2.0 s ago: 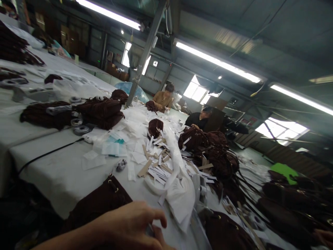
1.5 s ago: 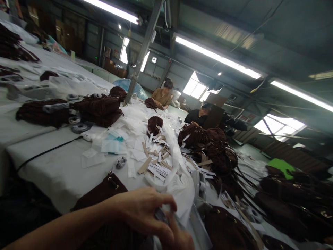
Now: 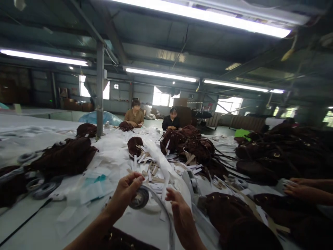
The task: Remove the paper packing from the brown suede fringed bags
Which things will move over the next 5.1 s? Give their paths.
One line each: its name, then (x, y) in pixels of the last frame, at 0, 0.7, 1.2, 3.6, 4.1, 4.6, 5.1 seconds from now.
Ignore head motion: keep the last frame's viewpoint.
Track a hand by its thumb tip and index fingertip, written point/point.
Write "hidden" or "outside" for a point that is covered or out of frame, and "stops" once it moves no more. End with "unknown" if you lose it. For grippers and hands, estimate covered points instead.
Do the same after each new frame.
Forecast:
coiled bag strap in translucent wrap: (138, 197) (149, 217) (143, 224) (155, 228) (150, 245) (149, 245) (134, 222)
left hand: (144, 177)/(143, 181) (155, 190)/(157, 195) (150, 198)/(155, 208) unknown
right hand: (174, 204)/(165, 192) (153, 210)/(154, 210) (154, 211)/(160, 217) (157, 219)/(158, 223) (153, 237)/(155, 239) (152, 238)/(155, 241) (157, 189)/(155, 190)

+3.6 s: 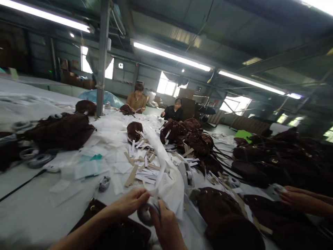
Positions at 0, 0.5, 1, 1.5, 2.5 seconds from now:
coiled bag strap in translucent wrap: (148, 214) (141, 229) (140, 228) (127, 205) (125, 201)
right hand: (152, 206)/(151, 209) (145, 222)/(146, 223) (144, 222)/(146, 224) (154, 176)/(151, 177) (157, 165)/(155, 168)

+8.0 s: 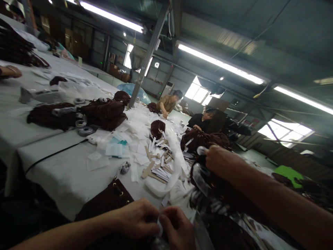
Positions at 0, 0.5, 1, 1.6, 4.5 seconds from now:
coiled bag strap in translucent wrap: (158, 243) (155, 248) (152, 237) (157, 230) (175, 231)
narrow paper band: (160, 224) (159, 233) (155, 213) (156, 215) (164, 224)
left hand: (158, 229)/(159, 234) (154, 235)/(147, 236) (155, 217)/(154, 222) (158, 217)/(154, 221) (168, 227)/(166, 228)
right hand: (162, 213)/(162, 210) (165, 227)/(162, 235) (165, 214)/(157, 220) (160, 242)/(158, 218) (176, 246)/outside

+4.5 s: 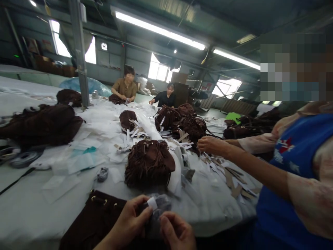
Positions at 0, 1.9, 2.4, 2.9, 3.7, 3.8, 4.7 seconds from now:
coiled bag strap in translucent wrap: (158, 207) (148, 240) (168, 199) (172, 198) stops
brown suede bag with gold eyelets: (96, 224) (96, 224) (96, 224) (103, 229) (123, 219) (123, 219) (124, 216)
narrow paper band: (152, 203) hidden hidden hidden (184, 200) stops
left hand: (155, 205)/(155, 205) (159, 241)/(152, 228) (124, 213)/(119, 233) (129, 213)/(133, 219) (127, 226)/(132, 224) (127, 214)/(132, 221) (131, 216)/(133, 210)

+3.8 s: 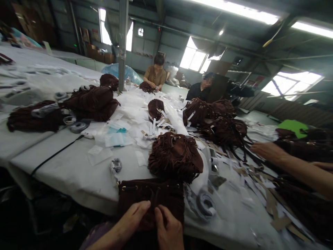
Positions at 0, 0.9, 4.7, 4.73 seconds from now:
brown suede bag with gold eyelets: (151, 207) (150, 203) (152, 214) (152, 214)
left hand: (152, 202)/(155, 209) (156, 205)/(156, 199) (127, 216)/(129, 203) (129, 222)/(132, 208)
right hand: (161, 207)/(156, 208) (147, 213)/(145, 224) unknown

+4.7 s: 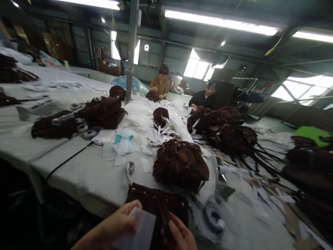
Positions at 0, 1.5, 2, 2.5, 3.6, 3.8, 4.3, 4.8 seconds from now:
white tissue paper sheet: (136, 229) (161, 218) (158, 217) (156, 223) (146, 211) (148, 215) (151, 213) (149, 221)
left hand: (134, 228)/(137, 213) (159, 213)/(164, 220) (159, 217)/(153, 229) (159, 210)/(156, 220) (150, 202)/(150, 207) (150, 209)/(152, 204) (151, 219)/(158, 206) (151, 204)/(153, 217)

